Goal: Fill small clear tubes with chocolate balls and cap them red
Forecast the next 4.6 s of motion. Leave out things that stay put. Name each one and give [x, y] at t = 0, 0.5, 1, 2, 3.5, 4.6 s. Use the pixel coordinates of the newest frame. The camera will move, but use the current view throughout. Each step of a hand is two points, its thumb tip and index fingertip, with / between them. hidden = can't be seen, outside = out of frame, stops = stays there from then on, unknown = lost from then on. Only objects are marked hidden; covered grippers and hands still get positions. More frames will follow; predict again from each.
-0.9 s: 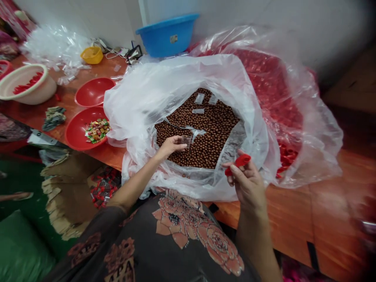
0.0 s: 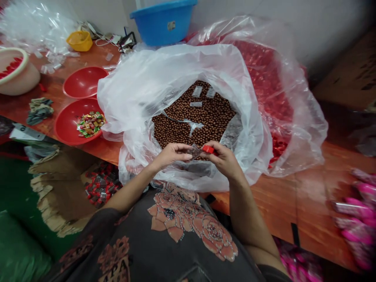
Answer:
small clear tube: [194, 151] [193, 147] [195, 152] [194, 152] [195, 158] [185, 165]
red cap: [207, 150] [217, 143] [214, 140] [205, 147] [196, 147] [189, 158]
left hand: [193, 158]/[195, 149] [191, 155]/[194, 145] [193, 159]/[196, 149] [192, 158]/[196, 149] [195, 164]/[198, 155] [189, 145]/[196, 155]
right hand: [201, 153]/[202, 151] [207, 145]/[207, 142] [205, 142]/[202, 140] [205, 150]/[202, 142] [202, 158]/[200, 148] [184, 172]/[195, 149]

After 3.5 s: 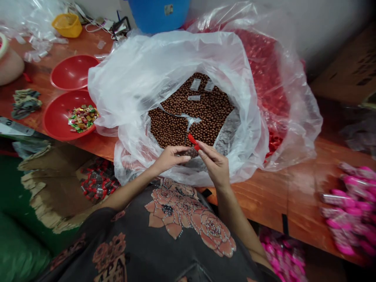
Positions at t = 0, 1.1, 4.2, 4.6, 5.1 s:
small clear tube: [192, 153] [182, 161] hidden hidden hidden
red cap: [193, 142] [186, 153] hidden hidden hidden
small clear tube: [194, 98] [194, 98] [179, 128] [187, 136] [191, 146]
red cap: hidden hidden [278, 142] [263, 127] [194, 137]
left hand: [192, 159]/[195, 150] [186, 140]/[193, 150] [180, 130]/[180, 124] [186, 142]/[187, 132] [192, 153]/[195, 143]
right hand: [199, 153]/[198, 143] [180, 167]/[192, 144] [272, 147]/[278, 147] [259, 137]/[256, 126] [197, 144]/[198, 133]

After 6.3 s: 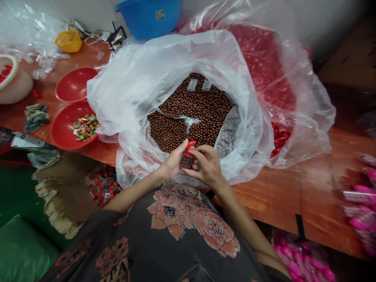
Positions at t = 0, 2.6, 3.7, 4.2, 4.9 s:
small clear tube: [187, 160] [161, 141] stops
red cap: [191, 149] [166, 136] stops
small clear tube: [192, 85] [194, 143] [199, 142] [199, 149] [195, 151]
red cap: hidden hidden [236, 147] [214, 140] [217, 145]
left hand: [189, 140]/[198, 150] [197, 143]/[190, 137] [198, 146]/[197, 139] [198, 154]/[199, 147] [196, 157]/[197, 148]

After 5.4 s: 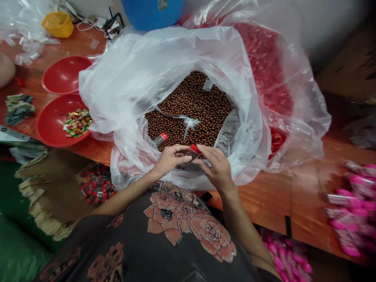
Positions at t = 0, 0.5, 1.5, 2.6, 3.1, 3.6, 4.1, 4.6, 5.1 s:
small clear tube: [192, 156] [190, 161] [182, 169] hidden hidden hidden hidden hidden hidden
red cap: [195, 149] [192, 152] [183, 160] [162, 138] [84, 163] hidden hidden hidden hidden
small clear tube: [208, 85] [208, 85] [208, 85] [208, 85] [208, 85] [208, 85] [213, 95] [217, 104] [222, 114]
left hand: [193, 159]/[193, 149] [190, 142]/[197, 146] [182, 149]/[185, 162] [164, 141]/[164, 132] [93, 166]/[96, 159] [137, 136]/[138, 137] [205, 84]/[203, 80] [209, 100]/[223, 100] [216, 116]/[223, 113]
right hand: [195, 161]/[195, 148] [184, 164]/[189, 148] [174, 176]/[180, 154] [187, 163]/[194, 144] [191, 167]/[190, 154] [231, 162]/[233, 154] [269, 145]/[271, 139] [260, 145]/[259, 141] [291, 175]/[306, 174]

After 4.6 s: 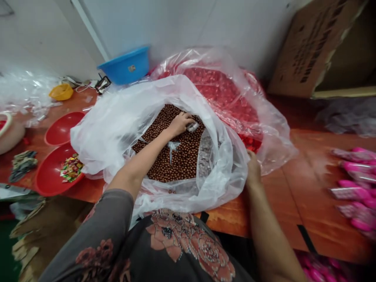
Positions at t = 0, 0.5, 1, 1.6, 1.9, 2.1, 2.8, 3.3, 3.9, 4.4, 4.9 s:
small clear tube: [193, 126] [197, 134] [159, 173] [166, 160] [166, 160] [167, 164] [173, 174] [172, 175] [168, 184] stops
red cap: hidden [270, 179] [244, 178] [214, 178] [199, 179] [191, 170] [174, 169] [173, 168] [172, 175] stops
left hand: [185, 124]/[196, 122] [192, 137]/[198, 133] [162, 174]/[157, 167] [169, 162]/[163, 155] [166, 164]/[163, 154] [165, 169]/[166, 159] [171, 179]/[174, 167] [171, 175]/[172, 165] [162, 166]/[172, 163] [160, 167]/[171, 162] [160, 164]/[174, 161]
right hand: [241, 154]/[241, 150] [269, 180]/[283, 176] unknown

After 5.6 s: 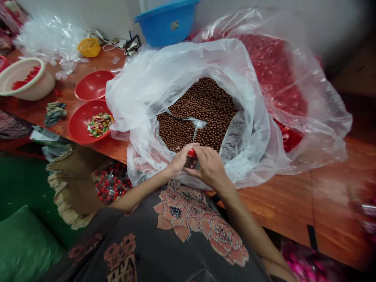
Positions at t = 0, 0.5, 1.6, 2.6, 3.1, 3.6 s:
large white plastic bag of chocolate balls: [196, 118] [196, 118] [183, 123] [186, 120] [193, 118] [193, 118]
handful of small clear tubes: hidden hidden hidden [193, 126] [193, 138] [193, 138]
small clear tube: hidden hidden hidden hidden [178, 124] [171, 148]
left hand: [191, 144]/[199, 144] [130, 161]/[138, 161] [136, 104]/[132, 90] [152, 114]/[154, 114] [178, 129]/[181, 122] [176, 150]/[175, 143]
right hand: [185, 167]/[192, 147] [176, 170]/[173, 151] [187, 83]/[183, 77] [195, 128]/[185, 117] [209, 154]/[204, 150] [192, 168]/[187, 167]

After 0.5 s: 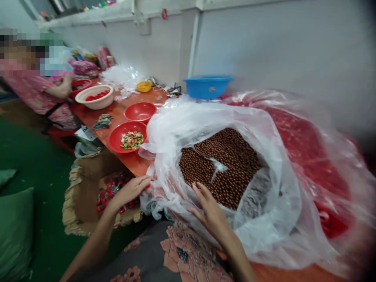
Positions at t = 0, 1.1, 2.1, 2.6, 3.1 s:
large white plastic bag of chocolate balls: [226, 170] [209, 165] [212, 162] [219, 161] [219, 161]
handful of small clear tubes: hidden hidden [214, 168] [213, 179] [213, 179]
small clear tube: hidden hidden hidden [201, 161] [189, 181]
left hand: [152, 180]/[156, 182] [168, 133]/[168, 121] [180, 145]/[181, 145] [201, 166]/[204, 160] [194, 186]/[193, 177]
right hand: [190, 207]/[193, 185] [217, 129]/[214, 124] [217, 170]/[208, 156] [229, 202]/[224, 196] [206, 211]/[201, 208]

